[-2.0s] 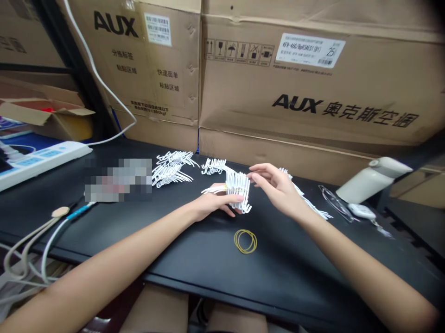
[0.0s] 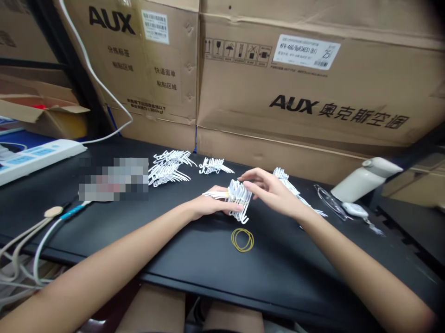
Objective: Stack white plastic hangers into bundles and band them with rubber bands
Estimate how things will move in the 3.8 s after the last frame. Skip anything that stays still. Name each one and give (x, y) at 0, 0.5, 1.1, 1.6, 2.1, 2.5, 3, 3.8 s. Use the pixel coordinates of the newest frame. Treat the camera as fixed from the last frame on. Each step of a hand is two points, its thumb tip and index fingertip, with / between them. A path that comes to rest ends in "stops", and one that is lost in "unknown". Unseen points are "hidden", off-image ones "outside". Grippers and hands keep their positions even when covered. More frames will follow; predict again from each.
banded bundle of white plastic hangers: (238, 199) (238, 199) (236, 198) (255, 177) (294, 206) (255, 210) (258, 181) (258, 179)
left hand: (244, 210)/(241, 209) (244, 203)/(244, 206) (244, 198)/(242, 206) (240, 198)/(241, 185) (240, 199)/(238, 197) (239, 200)/(237, 198) (236, 198)/(238, 195) (229, 185)/(234, 175)
right hand: (246, 185)/(241, 181) (243, 194)/(240, 188) (242, 189)/(242, 189) (263, 176)/(267, 168) (304, 204)/(319, 196) (257, 214)/(258, 210) (259, 184)/(258, 178) (246, 189)/(247, 187)

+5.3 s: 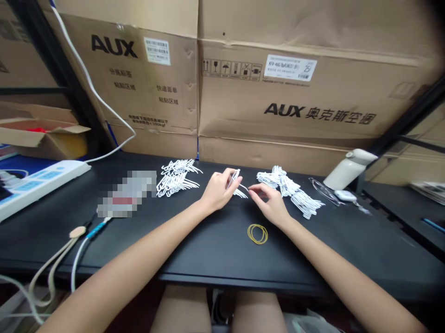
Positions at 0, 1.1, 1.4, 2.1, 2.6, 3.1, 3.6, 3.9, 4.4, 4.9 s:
unbanded stack of white plastic hangers: (233, 178) (229, 176) (232, 179) (232, 174) (226, 183) (235, 189) stops
white plastic hanger: hidden (257, 168) (246, 179) (254, 170) (252, 172) (248, 175) hidden hidden hidden hidden
left hand: (241, 179)/(239, 177) (234, 175)/(233, 178) (238, 177)/(238, 180) (242, 175)/(236, 181) (232, 166)/(231, 178) (240, 174)/(245, 179) (243, 176)/(249, 179) (243, 177)/(247, 176) stops
right hand: (251, 193)/(247, 191) (265, 179)/(265, 181) (257, 185)/(257, 188) (264, 181)/(262, 182) (262, 183)/(261, 184) (260, 184)/(259, 187) (249, 192)/(249, 194) stops

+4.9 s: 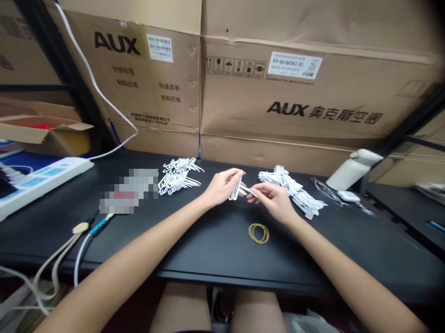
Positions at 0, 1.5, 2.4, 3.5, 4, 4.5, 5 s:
unbanded stack of white plastic hangers: (236, 188) (216, 173) (229, 180) (240, 192) (240, 198) (241, 205) (243, 199)
left hand: (243, 173)/(246, 175) (216, 159)/(221, 167) (233, 168)/(235, 177) (243, 177)/(245, 181) (244, 180)/(244, 192) (249, 185)/(244, 197) (249, 182)/(249, 189)
right hand: (253, 191)/(250, 191) (238, 185)/(238, 187) (246, 186)/(247, 188) (241, 194)/(241, 198) (237, 198)/(236, 205) (234, 203)/(236, 213) (239, 192)/(239, 204)

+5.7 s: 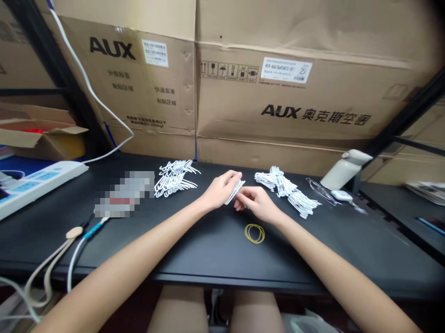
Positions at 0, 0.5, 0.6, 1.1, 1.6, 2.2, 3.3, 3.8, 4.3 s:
unbanded stack of white plastic hangers: (234, 191) (234, 189) (233, 189) (213, 176) (222, 185) (231, 191) (212, 177) (215, 177) (223, 184)
white plastic hanger: hidden hidden hidden hidden hidden hidden hidden (246, 187) (260, 166)
left hand: (241, 176)/(243, 181) (246, 182)/(241, 196) (247, 183)/(240, 197) (210, 158)/(217, 170) (224, 163)/(225, 179) (238, 176)/(234, 190) (210, 162)/(216, 172) (213, 160)/(219, 171) (227, 165)/(228, 180)
right hand: (235, 196)/(236, 205) (234, 197)/(235, 210) (233, 198)/(232, 209) (238, 191)/(236, 191) (261, 178)/(261, 180) (239, 199)/(238, 201) (241, 192)/(237, 190) (258, 192)/(258, 188) (273, 175)/(275, 171)

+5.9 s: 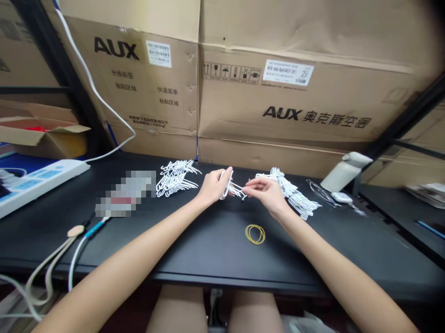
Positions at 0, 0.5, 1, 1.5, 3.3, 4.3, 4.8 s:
unbanded stack of white plastic hangers: (228, 186) (227, 185) (223, 184) (223, 185) (227, 185) (218, 176) (212, 174)
white plastic hanger: (245, 195) (246, 195) (247, 195) (249, 172) (233, 180) hidden hidden
left hand: (233, 168)/(233, 181) (238, 173)/(233, 184) (233, 168)/(230, 179) (233, 168)/(230, 179) (235, 170)/(230, 182) (223, 161)/(223, 170) (214, 158)/(216, 167)
right hand: (243, 191)/(247, 186) (241, 193)/(243, 190) (247, 184)/(247, 185) (260, 176)/(261, 175) (244, 186)/(240, 186) (247, 183)/(241, 184) (246, 194)/(240, 192)

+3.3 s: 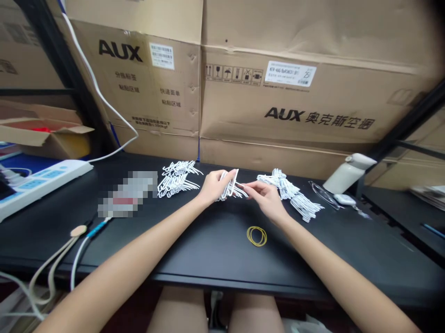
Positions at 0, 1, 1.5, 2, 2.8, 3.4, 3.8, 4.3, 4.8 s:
unbanded stack of white plastic hangers: (228, 186) (219, 177) (213, 175) (216, 177) (228, 185) stops
white plastic hanger: hidden hidden (237, 191) (238, 194) (245, 181) hidden hidden hidden hidden
left hand: (236, 171)/(232, 183) (225, 162)/(224, 171) (216, 159)/(218, 168) (220, 160)/(220, 169) (239, 174)/(235, 183) (244, 180)/(240, 187) (246, 181)/(243, 184) (245, 182)/(243, 185) (241, 176)/(239, 180)
right hand: (245, 187)/(241, 187) (248, 184)/(243, 185) (247, 195)/(241, 193) (242, 197)/(244, 194) (251, 186)/(252, 182) (243, 196)/(243, 191) (241, 197)/(241, 191) (239, 197)/(236, 202) (246, 187)/(239, 193)

